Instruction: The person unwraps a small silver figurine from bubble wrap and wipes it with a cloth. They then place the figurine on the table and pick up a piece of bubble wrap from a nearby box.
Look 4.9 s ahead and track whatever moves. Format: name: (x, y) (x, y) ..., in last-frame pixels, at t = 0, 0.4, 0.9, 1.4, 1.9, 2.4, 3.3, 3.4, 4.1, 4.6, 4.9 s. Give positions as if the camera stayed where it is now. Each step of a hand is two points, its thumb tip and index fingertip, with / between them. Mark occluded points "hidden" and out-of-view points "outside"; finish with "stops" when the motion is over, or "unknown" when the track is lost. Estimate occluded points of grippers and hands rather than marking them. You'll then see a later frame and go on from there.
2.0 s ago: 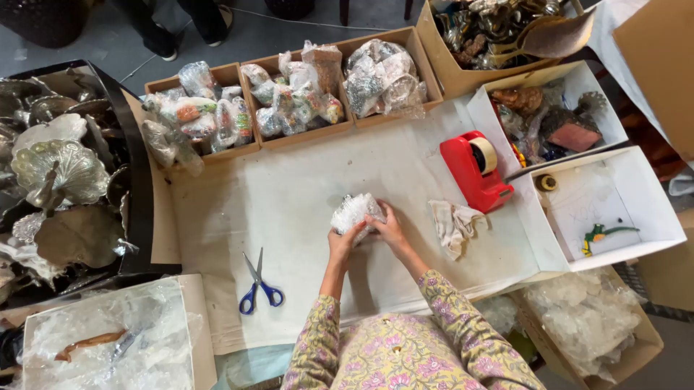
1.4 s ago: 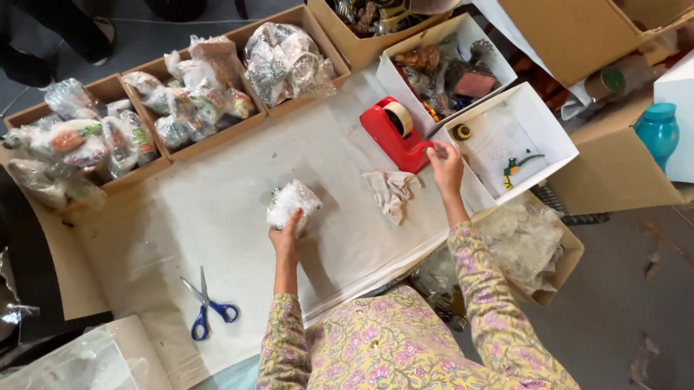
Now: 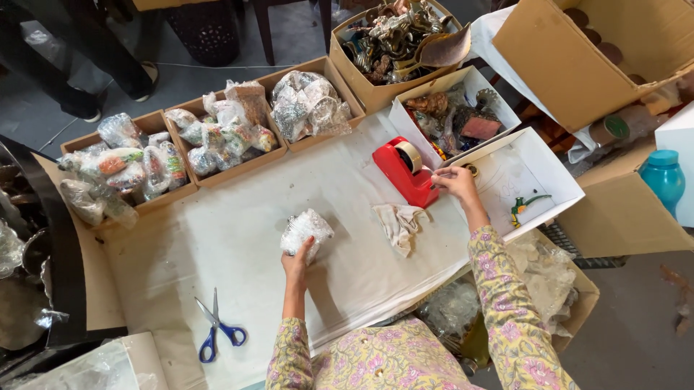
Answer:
strip of clear tape: (426, 170) (429, 173) (437, 188) (433, 191) (437, 195) (438, 193) (438, 194) (437, 195) (441, 221) (427, 225) (399, 215)
right hand: (433, 176)/(435, 173) (437, 178)/(447, 174) (441, 193)/(450, 194) (440, 198)/(447, 197) (441, 200)/(449, 198) (444, 199)/(452, 195) (439, 200)/(450, 198) (440, 200)/(450, 198) (447, 218)/(454, 215) (431, 226)/(437, 226) (390, 219)/(402, 205)

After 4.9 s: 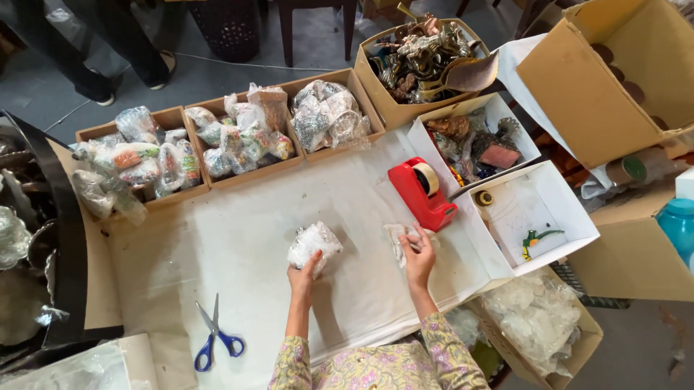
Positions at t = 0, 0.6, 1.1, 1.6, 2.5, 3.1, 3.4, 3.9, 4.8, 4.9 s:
strip of clear tape: (410, 235) (394, 252) (356, 249) (321, 252) (322, 254) (322, 254) (322, 255) hidden hidden hidden
right hand: (401, 238)/(414, 224) (398, 249)/(399, 246) (355, 251)/(358, 245) (325, 253)/(326, 250) (323, 255)/(325, 254) (323, 255)/(324, 254) (324, 255)/(324, 254) (322, 254)/(343, 252) (321, 259)/(323, 249) (321, 259)/(322, 250)

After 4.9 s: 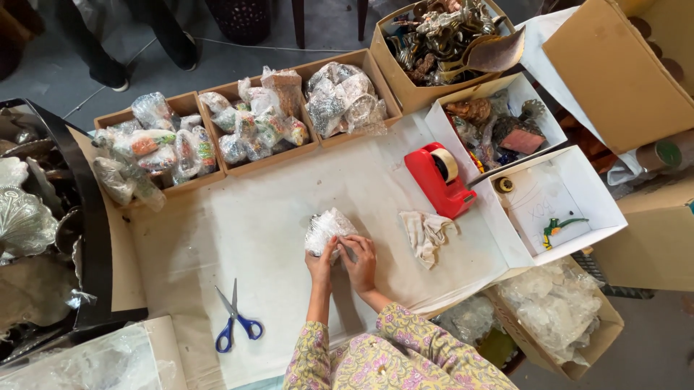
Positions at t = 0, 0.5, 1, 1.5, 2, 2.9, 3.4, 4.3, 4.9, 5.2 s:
left hand: (333, 238)/(325, 233) (332, 236)/(323, 230) (332, 236)/(321, 229) (331, 236)/(323, 230) (332, 236)/(323, 229) (326, 243)/(336, 223) (330, 254)/(334, 226) (360, 237)/(345, 207) (360, 237)/(344, 205) (343, 232)/(339, 213)
right hand: (340, 246)/(341, 237) (341, 249)/(345, 237) (354, 254)/(352, 241) (351, 253)/(340, 239) (355, 259)/(344, 242) (358, 254)/(356, 246) (357, 251)/(358, 244) (298, 243)/(299, 217) (299, 240)/(298, 220) (360, 189)/(355, 183)

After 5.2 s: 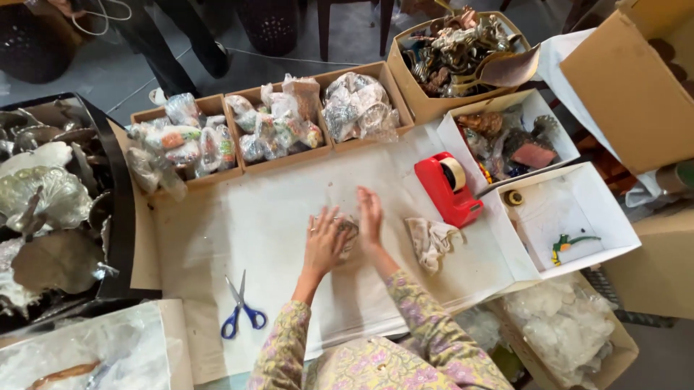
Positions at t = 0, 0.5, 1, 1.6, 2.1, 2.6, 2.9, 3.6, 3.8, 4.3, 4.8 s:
left hand: (345, 233)/(341, 214) (304, 252)/(293, 242) (303, 254)/(296, 243) (301, 254)/(296, 243) (300, 253)/(296, 244) (299, 253)/(296, 244) (298, 253)/(295, 244) (297, 252)/(294, 244) (297, 252)/(294, 244) (297, 252)/(294, 244) (315, 244)/(284, 234)
right hand: (363, 193)/(359, 188) (373, 162)/(376, 161) (376, 122)/(365, 137) (371, 124)/(374, 121) (369, 129)/(370, 120) (363, 134)/(364, 119) (360, 138)/(363, 121) (354, 155)/(359, 125) (351, 154)/(359, 127) (365, 150)/(367, 143) (336, 227)/(340, 217)

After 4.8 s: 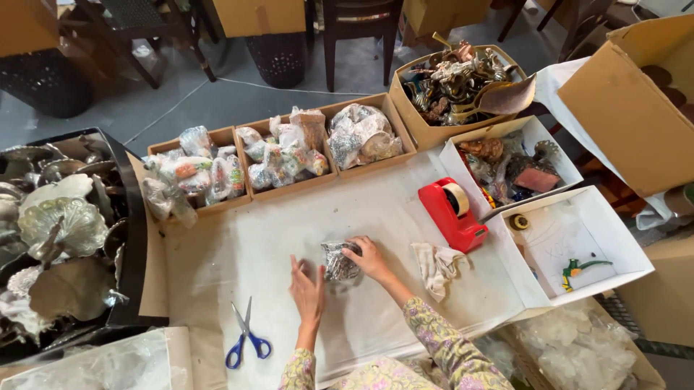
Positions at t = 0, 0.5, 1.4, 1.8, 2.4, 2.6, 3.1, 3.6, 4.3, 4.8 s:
bubble-wrapped figurine: (342, 262) (340, 268) (373, 230) (398, 122) (397, 122) (398, 125) (394, 116) stops
white cloth: (437, 268) (437, 268) (437, 268) (437, 268) (437, 268) (437, 268) (437, 268) (437, 268) (425, 269) (353, 270)
left hand: (321, 266)/(291, 256) (348, 271)/(336, 257) (317, 252)/(303, 243) (320, 250)/(305, 240) (317, 253)/(311, 240) (319, 255)/(312, 242) (318, 253)/(309, 241) (318, 257)/(308, 246) (317, 273)/(310, 264) (353, 264)/(355, 260)
right hand: (343, 250)/(347, 240) (352, 263)/(349, 247) (390, 224)/(389, 222) (416, 112)/(413, 114) (415, 116)/(414, 123) (415, 125)/(407, 129) (417, 134)/(420, 132) (390, 250)/(394, 232) (436, 277)/(433, 268) (370, 276)/(367, 267)

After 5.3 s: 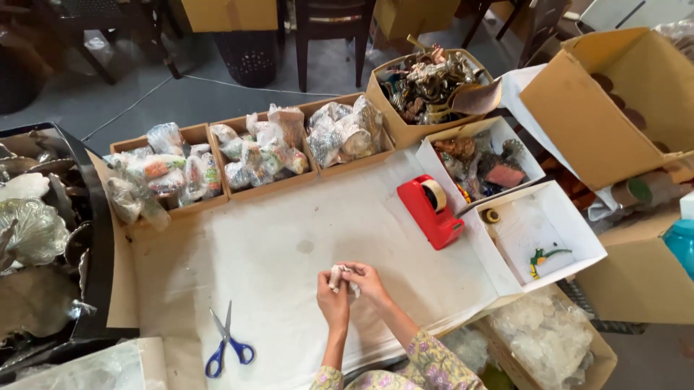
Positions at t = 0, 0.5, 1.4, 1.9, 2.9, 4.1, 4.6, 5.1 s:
white cloth: (343, 278) (355, 266) (357, 257) (345, 239) (344, 259) (332, 243) (319, 245) (312, 263)
small silver figurine: hidden hidden hidden hidden (446, 69) (387, 177) (337, 259) (314, 243)
left hand: (343, 275)/(336, 275) (349, 265)/(345, 257) (345, 258)/(346, 246) (335, 250)/(332, 235) (345, 280)/(339, 259) (326, 254)/(315, 239) (312, 245)/(307, 245) (318, 266)/(312, 261)
right hand: (344, 270)/(340, 261) (363, 262)/(358, 258) (363, 256)/(356, 244) (473, 177)/(471, 173) (432, 101)/(438, 62) (395, 190)/(385, 189) (339, 264)/(336, 267) (313, 258)/(317, 249)

